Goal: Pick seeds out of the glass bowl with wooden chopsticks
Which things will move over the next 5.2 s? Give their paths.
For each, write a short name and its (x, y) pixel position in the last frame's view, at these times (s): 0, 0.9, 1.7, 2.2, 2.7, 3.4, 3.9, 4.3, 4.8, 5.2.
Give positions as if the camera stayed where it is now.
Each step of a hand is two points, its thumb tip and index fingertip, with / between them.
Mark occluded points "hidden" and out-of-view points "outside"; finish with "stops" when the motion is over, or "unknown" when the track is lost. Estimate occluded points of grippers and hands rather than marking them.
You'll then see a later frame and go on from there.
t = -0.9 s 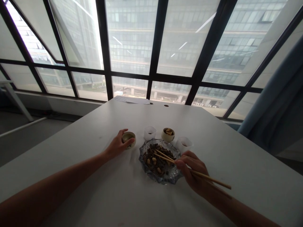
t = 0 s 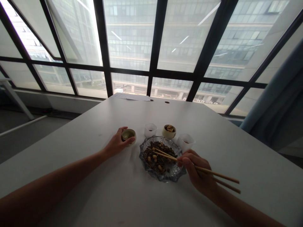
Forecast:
wooden chopsticks: (196, 169) (196, 171) (196, 168) (195, 152) (206, 164) (208, 175) (244, 142) (250, 137) (244, 137) (235, 145)
left hand: (134, 137)/(127, 128) (135, 142)/(129, 129) (135, 142)/(129, 129) (135, 144)/(129, 128) (135, 140)/(127, 128) (153, 132)/(153, 117) (161, 131)/(156, 118) (189, 147)/(187, 128) (187, 147)/(187, 126) (167, 130)/(166, 123)
right hand: (184, 157)/(180, 166) (180, 161)/(177, 165) (184, 157)/(179, 166) (195, 142)/(188, 150) (201, 151)/(189, 156) (200, 165)/(189, 169) (244, 129)/(222, 136) (242, 122)/(231, 134) (242, 122)/(224, 134) (229, 131)/(213, 144)

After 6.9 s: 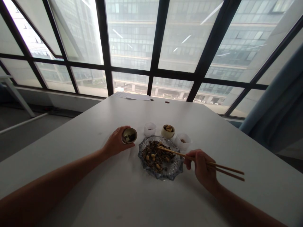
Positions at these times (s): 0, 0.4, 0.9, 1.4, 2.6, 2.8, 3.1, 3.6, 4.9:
wooden chopsticks: (201, 161) (200, 154) (199, 154) (195, 142) (198, 158) (200, 156) (204, 145) (230, 140) (208, 153)
green ceramic cup with black characters: (129, 136) (127, 134) (125, 130) (125, 130) (127, 134) stops
left hand: (134, 143)/(129, 128) (133, 138)/(126, 127) (154, 131)/(150, 118) (153, 132)/(155, 116) (130, 134)/(125, 124) (131, 135)/(124, 124) (132, 136)/(125, 126) stops
right hand: (198, 151)/(187, 156) (202, 144)/(190, 150) (200, 146)/(188, 149) (191, 134)/(181, 136) (188, 147)/(183, 157) (193, 144)/(185, 152) (206, 132)/(198, 143) (215, 128)/(209, 138) (195, 141)/(188, 152)

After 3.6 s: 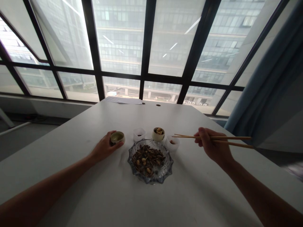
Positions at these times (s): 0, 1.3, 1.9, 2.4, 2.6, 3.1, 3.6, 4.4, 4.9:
wooden chopsticks: (212, 139) (193, 153) (186, 153) (185, 157) (184, 158) (181, 151) (184, 175) (184, 154) (188, 150)
left hand: (123, 142)/(117, 132) (123, 142)/(117, 132) (123, 142)/(117, 132) (124, 144)/(117, 132) (124, 146)/(118, 132) (122, 146)/(120, 131) (123, 144)/(116, 131) (142, 134)/(138, 120) (142, 135)/(143, 125)
right hand: (198, 128)/(195, 138) (181, 142)/(176, 153) (174, 146)/(172, 154) (176, 147)/(172, 156) (175, 148)/(171, 159) (178, 141)/(174, 150) (175, 171)/(168, 169) (184, 143)/(175, 151) (189, 139)/(179, 146)

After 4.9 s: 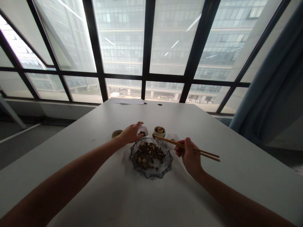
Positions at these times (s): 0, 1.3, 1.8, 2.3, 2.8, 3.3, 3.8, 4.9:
wooden chopsticks: (187, 148) (183, 144) (178, 156) (181, 162) (183, 152) (183, 151) (179, 154) (186, 140)
left hand: (144, 134)/(144, 125) (144, 135)/(141, 123) (128, 138)/(125, 128) (126, 141)/(117, 128) (126, 141)/(117, 128) (125, 143)/(121, 128) (125, 143)/(122, 129) (126, 142)/(119, 128)
right hand: (188, 137)/(179, 144) (177, 134)/(172, 144) (167, 151)/(167, 157) (168, 154)/(169, 163) (175, 144)/(171, 153) (175, 143)/(171, 151) (169, 148)/(168, 154) (180, 134)/(178, 138)

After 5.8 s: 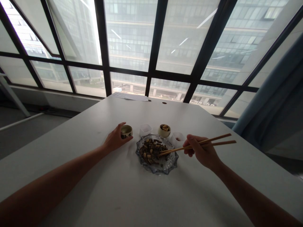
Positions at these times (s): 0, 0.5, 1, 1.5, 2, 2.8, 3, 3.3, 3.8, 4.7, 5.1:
wooden chopsticks: (197, 146) (194, 146) (197, 140) (201, 163) (197, 140) (198, 142) (190, 137) (173, 129) (185, 150) (191, 150) (192, 152)
left hand: (131, 136)/(126, 123) (131, 136)/(125, 123) (131, 136)/(126, 123) (131, 138)/(128, 124) (131, 136)/(123, 122) (150, 132)/(150, 119) (150, 132)/(150, 119) (150, 132)/(150, 120) (143, 128)/(142, 121) (130, 136)/(124, 124) (130, 136)/(124, 123)
right hand: (187, 135)/(183, 148) (182, 138)/(180, 150) (194, 129)/(188, 140) (187, 154)/(180, 156) (196, 129)/(188, 138) (196, 131)/(186, 139) (189, 127)/(179, 134) (169, 121)/(166, 130) (172, 144)/(176, 153) (185, 141)/(179, 149) (184, 143)/(180, 151)

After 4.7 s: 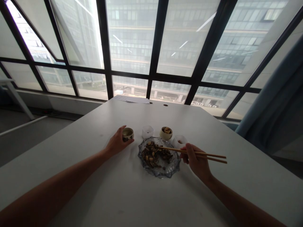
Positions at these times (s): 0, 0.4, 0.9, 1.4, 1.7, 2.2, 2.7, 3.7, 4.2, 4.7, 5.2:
wooden chopsticks: (193, 153) (195, 155) (195, 154) (196, 148) (196, 152) (199, 151) (196, 163) (181, 135) (179, 147) (185, 154) (185, 154)
left hand: (133, 139)/(126, 126) (132, 139)/(126, 126) (133, 139)/(126, 126) (133, 141)/(127, 126) (133, 140)/(127, 126) (141, 134)/(137, 122) (152, 133)/(148, 121) (151, 135)/(154, 121) (150, 134)/(148, 123) (133, 135)/(127, 125) (134, 135)/(127, 126)
right hand: (187, 144)/(182, 152) (186, 146)/(182, 154) (186, 145)/(182, 153) (194, 138)/(187, 147) (193, 142)/(185, 150) (193, 142)/(186, 149) (186, 157)/(182, 160) (175, 127)/(170, 134) (170, 140)/(169, 150) (174, 146)/(174, 159) (176, 147)/(174, 157)

